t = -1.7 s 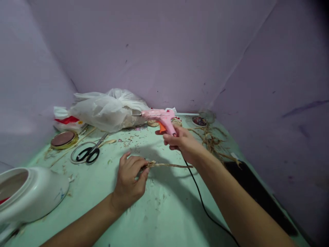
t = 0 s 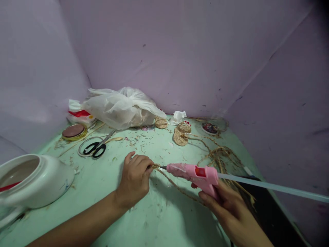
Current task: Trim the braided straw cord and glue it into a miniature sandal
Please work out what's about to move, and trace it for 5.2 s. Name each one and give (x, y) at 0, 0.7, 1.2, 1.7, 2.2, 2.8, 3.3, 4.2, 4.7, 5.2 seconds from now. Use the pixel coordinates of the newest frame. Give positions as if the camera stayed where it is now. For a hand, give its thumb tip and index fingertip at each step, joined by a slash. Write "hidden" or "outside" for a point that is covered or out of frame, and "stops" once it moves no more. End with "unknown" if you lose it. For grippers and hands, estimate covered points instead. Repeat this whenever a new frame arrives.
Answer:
braided straw cord: (167, 177) (165, 176) (165, 176) (165, 176) (165, 178) (163, 177) (161, 177) (161, 179) (162, 182) (161, 189)
left hand: (150, 167)/(154, 168) (150, 167)/(155, 167) (150, 168)/(155, 167) (150, 167)/(155, 167) (150, 169)/(156, 168) (147, 169)/(153, 166) (142, 157)/(131, 169) (144, 156)/(132, 176) (144, 160)/(134, 177) (146, 163)/(133, 179)
right hand: (199, 193)/(195, 178) (199, 192)/(195, 189) (200, 194)/(197, 195) (200, 193)/(199, 196) (201, 192)/(196, 186) (201, 195)/(197, 184) (200, 191)/(196, 180) (200, 194)/(198, 181) (201, 192)/(198, 179) (201, 190)/(196, 178)

